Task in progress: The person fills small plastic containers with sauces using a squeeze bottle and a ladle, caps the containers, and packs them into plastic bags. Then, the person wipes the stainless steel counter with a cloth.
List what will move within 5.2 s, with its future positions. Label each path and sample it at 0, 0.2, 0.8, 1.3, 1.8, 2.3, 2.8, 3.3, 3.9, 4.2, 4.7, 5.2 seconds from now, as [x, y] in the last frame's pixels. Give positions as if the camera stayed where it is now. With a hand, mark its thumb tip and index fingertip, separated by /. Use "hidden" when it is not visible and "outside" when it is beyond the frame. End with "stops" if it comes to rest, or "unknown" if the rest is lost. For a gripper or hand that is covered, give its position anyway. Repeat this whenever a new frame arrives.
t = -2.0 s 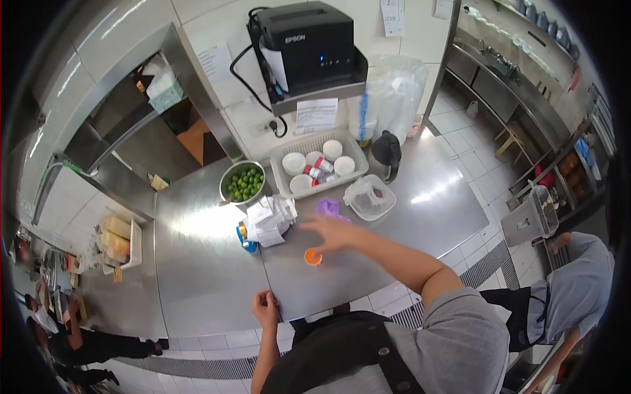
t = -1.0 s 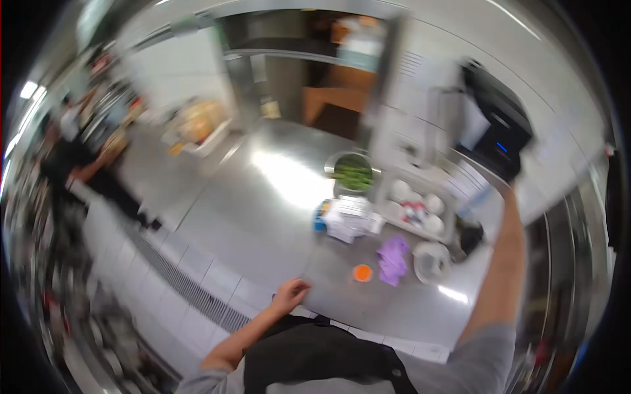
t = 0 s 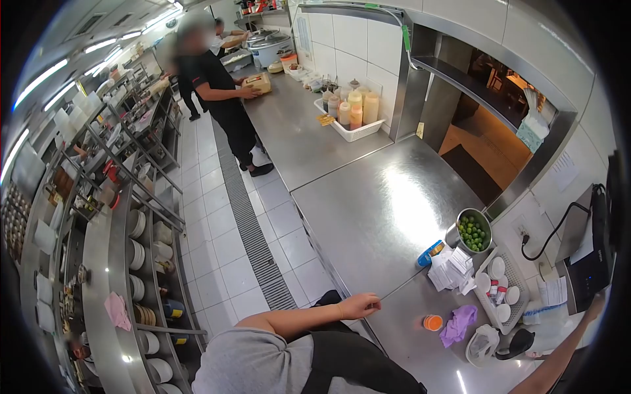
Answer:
small cup of orange sauce: [432, 323] [432, 323] [432, 323] [429, 323] [425, 324] [421, 312] hidden hidden [407, 315] [404, 314] [412, 323] [409, 330]
small clear plastic bag: hidden hidden [367, 303] [384, 246] [352, 261] [378, 304] [396, 301] [419, 306] [424, 321] [423, 321] [428, 330] [423, 332]
left hand: [376, 310]/[377, 308] [385, 302]/[385, 300] [389, 289]/[402, 282] [387, 229]/[384, 217] [377, 259]/[379, 258] [383, 296]/[396, 284] [405, 321]/[427, 308] [407, 346]/[436, 325] [397, 285]/[395, 276] [399, 294]/[408, 294] [401, 310]/[406, 310] [398, 333]/[402, 332]

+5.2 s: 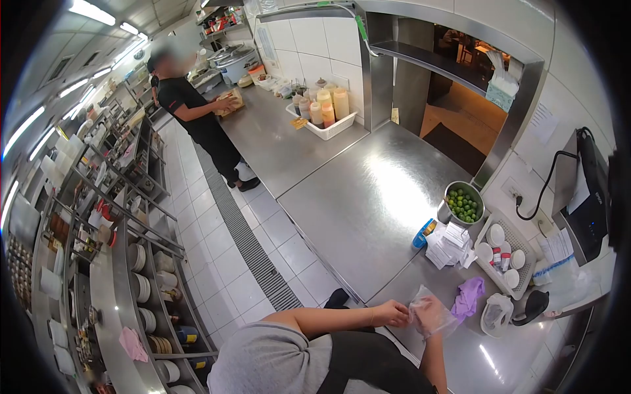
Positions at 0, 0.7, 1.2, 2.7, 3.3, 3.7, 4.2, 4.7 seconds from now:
small cup of orange sauce: [417, 313] hidden hidden hidden [399, 282] [411, 312] [406, 316] [401, 321]
small clear plastic bag: [431, 312] [416, 301] [418, 303] [443, 320] [418, 272] [435, 304] [419, 313] [401, 321]
left hand: [406, 318]/[410, 317] [407, 309]/[412, 277] [413, 299]/[419, 287] [413, 323]/[418, 320] [419, 265]/[407, 273] [432, 301]/[422, 308] [398, 313]/[398, 312] [403, 309]/[405, 312]
right hand: [416, 304]/[420, 301] [399, 297]/[402, 292] [419, 317]/[418, 305] [416, 328]/[432, 306] unknown

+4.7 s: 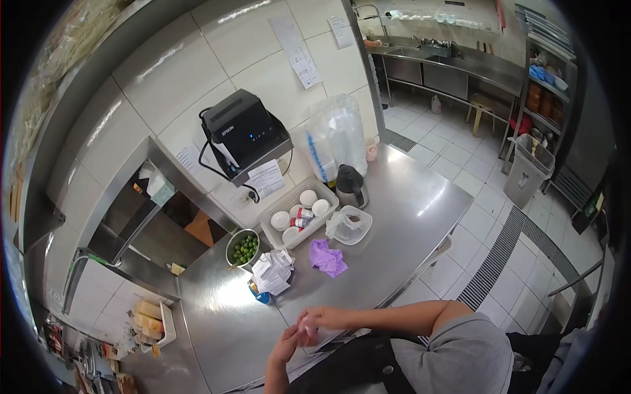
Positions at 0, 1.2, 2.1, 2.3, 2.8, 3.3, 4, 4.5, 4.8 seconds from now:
small cup of orange sauce: [309, 335] hidden [290, 315] [293, 314] [302, 312] hidden hidden [320, 307] hidden
small clear plastic bag: [309, 335] [303, 329] [285, 311] [286, 306] [300, 309] [312, 310] [308, 309] [319, 307] [315, 309]
left hand: [302, 330]/[308, 327] [297, 336]/[294, 335] [282, 315]/[281, 316] [287, 312]/[285, 313] [292, 305]/[291, 304] [301, 310]/[304, 308] [303, 311]/[303, 310] [307, 306]/[306, 304] [308, 307]/[308, 307]
right hand: [303, 320]/[297, 323] [302, 324]/[309, 327] [291, 325]/[290, 322] [287, 321]/[287, 319] [294, 297]/[296, 296] [305, 306]/[310, 305] [309, 309]/[309, 307] [314, 306]/[312, 302] [314, 314]/[306, 305]

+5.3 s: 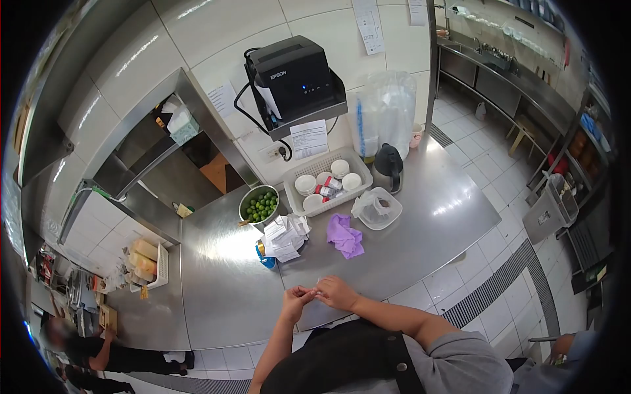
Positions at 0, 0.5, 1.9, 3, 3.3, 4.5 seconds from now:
small clear plastic bag: [315, 291] [310, 288] [316, 276] [311, 282] stops
left hand: [312, 291]/[311, 291] [306, 288]/[301, 285] [278, 303]/[279, 312] unknown
right hand: [317, 297]/[319, 291] [315, 292]/[318, 288] [321, 279]/[322, 277] [318, 288]/[313, 280] stops

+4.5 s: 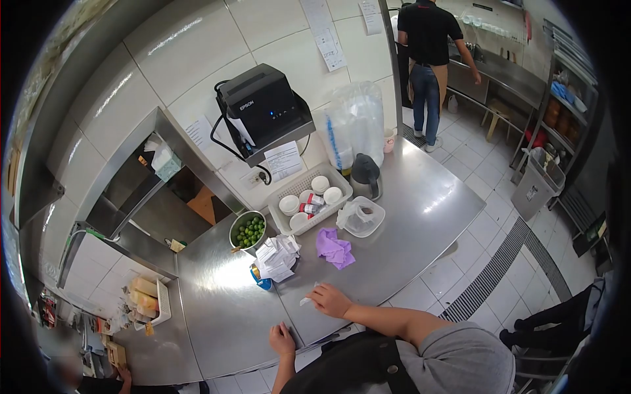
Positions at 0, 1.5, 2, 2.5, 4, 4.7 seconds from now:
small clear plastic bag: [308, 299] [308, 269] stops
purple cloth: [334, 248] [324, 277] [459, 235] [344, 253] [350, 259] [354, 257]
right hand: [315, 302]/[309, 296] [332, 294]/[324, 285] [461, 239]/[459, 230] [330, 280]/[334, 258] [350, 277]/[342, 269] [354, 277]/[345, 263]

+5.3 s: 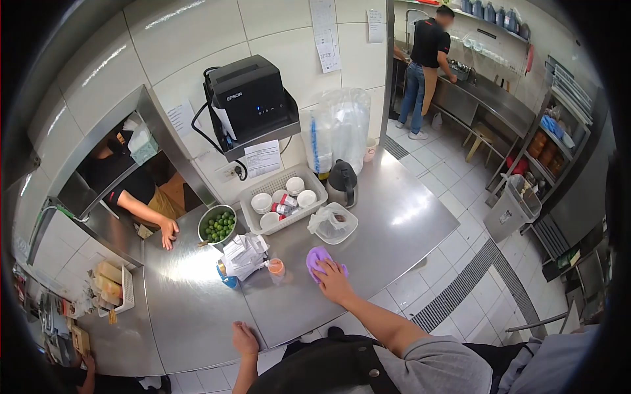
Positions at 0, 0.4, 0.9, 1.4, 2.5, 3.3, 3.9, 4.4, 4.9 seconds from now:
purple cloth: [322, 264] [322, 264] [318, 263] [321, 264] [322, 264] [302, 252] stops
left hand: [245, 323]/[245, 327] [246, 322]/[245, 324] [398, 377]/[435, 334] outside/[489, 386] [284, 340]/[287, 334] [283, 337]/[286, 334] [302, 339]/[302, 329] [278, 323]/[282, 333] [257, 320]/[253, 309]
right hand: [321, 283]/[313, 269] [321, 283]/[313, 269] [321, 282]/[313, 269] [322, 282]/[312, 271] [321, 283]/[313, 271] [303, 268]/[294, 256] stops

